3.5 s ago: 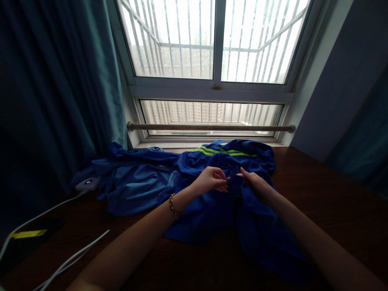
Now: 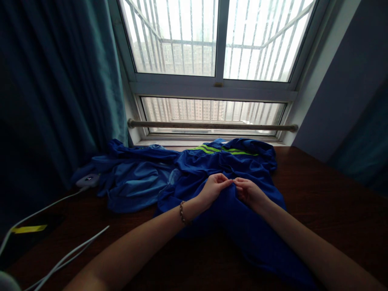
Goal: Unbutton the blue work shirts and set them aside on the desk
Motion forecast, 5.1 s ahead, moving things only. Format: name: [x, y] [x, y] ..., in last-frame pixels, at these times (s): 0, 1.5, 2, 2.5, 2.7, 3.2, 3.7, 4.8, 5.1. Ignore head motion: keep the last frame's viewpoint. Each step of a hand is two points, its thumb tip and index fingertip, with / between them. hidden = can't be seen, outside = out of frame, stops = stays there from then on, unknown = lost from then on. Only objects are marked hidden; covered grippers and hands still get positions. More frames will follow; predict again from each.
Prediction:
left hand: [233, 181]/[230, 184] [225, 189]/[224, 188] [223, 186]/[222, 185] [226, 178]/[229, 188] [229, 193]/[229, 193] [240, 224]/[236, 217] [239, 225]/[240, 224] [232, 185]/[229, 183] [232, 183]/[228, 181]
right hand: [233, 181]/[238, 186] [226, 203]/[219, 197] [222, 199]/[226, 206] [244, 173]/[242, 179] [257, 165]/[254, 168] [253, 166]/[250, 170] [253, 167]/[251, 168] [241, 173]/[235, 180] [237, 176]/[238, 188]

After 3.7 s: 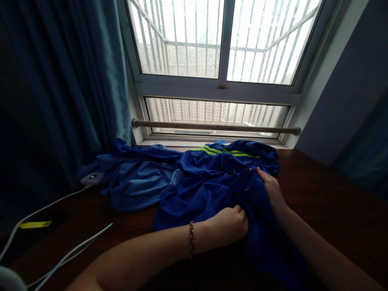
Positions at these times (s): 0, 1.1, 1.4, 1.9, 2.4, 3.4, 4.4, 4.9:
left hand: [241, 227]/[242, 226] [235, 187]/[232, 185] [235, 185]/[231, 182] [235, 189]/[231, 188] [232, 190]/[231, 189] [237, 185]/[230, 192] [233, 175]/[233, 185] [237, 188]/[237, 196]
right hand: [256, 170]/[254, 171] [245, 175]/[238, 182] [240, 178]/[240, 190] [239, 182]/[237, 186] [234, 186]/[233, 186] [237, 192]/[238, 199] [235, 184]/[235, 182] [237, 184]/[239, 189]

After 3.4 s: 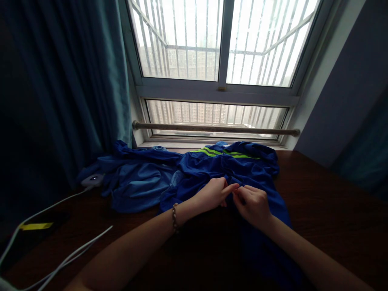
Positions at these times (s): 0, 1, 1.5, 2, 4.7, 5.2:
dark blue work shirt with neon stripes: [233, 194] [234, 196] [234, 194] [235, 193] [256, 250] [233, 211]
left hand: [237, 186]/[230, 193] [232, 176]/[233, 186] [236, 190]/[236, 197] [229, 173]/[227, 182] [182, 249]/[190, 242] [187, 166]/[182, 166]
right hand: [236, 193]/[237, 200] [234, 185]/[234, 183] [236, 185]/[238, 191] [238, 214]/[237, 180] [348, 240]/[330, 223] [258, 158]/[259, 152]

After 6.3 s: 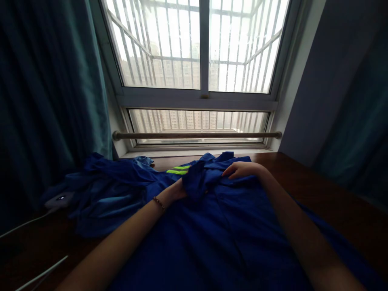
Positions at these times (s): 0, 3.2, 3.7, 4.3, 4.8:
dark blue work shirt with neon stripes: [221, 222] [223, 222] [215, 218] stops
left hand: [196, 170]/[204, 177] [183, 187]/[177, 193] [181, 190]/[176, 189] [186, 180]/[187, 177] [138, 166]/[130, 172]

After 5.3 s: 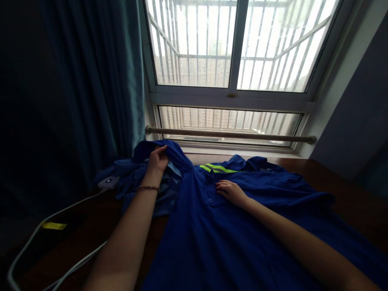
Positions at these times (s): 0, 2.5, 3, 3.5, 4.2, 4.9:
dark blue work shirt with neon stripes: [249, 222] [246, 222] [247, 222] [247, 224] [249, 227] [241, 211]
left hand: [165, 146]/[165, 145] [194, 151]/[195, 150] [195, 159]/[193, 161] [193, 162]/[188, 165] [179, 201]/[173, 206] [227, 162]/[222, 161]
right hand: [217, 194]/[214, 189] [300, 179]/[292, 176] [276, 176]/[275, 178] unknown

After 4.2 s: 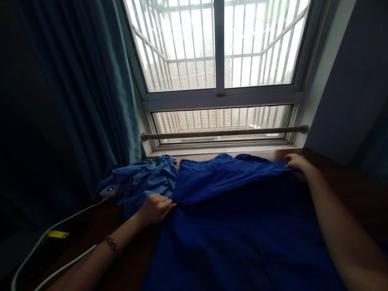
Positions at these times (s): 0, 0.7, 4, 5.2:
dark blue work shirt with neon stripes: [242, 218] [238, 205] [271, 260] [269, 219]
left hand: [174, 201]/[169, 206] [220, 160]/[216, 159] [175, 287]/outside [184, 207]/[186, 211]

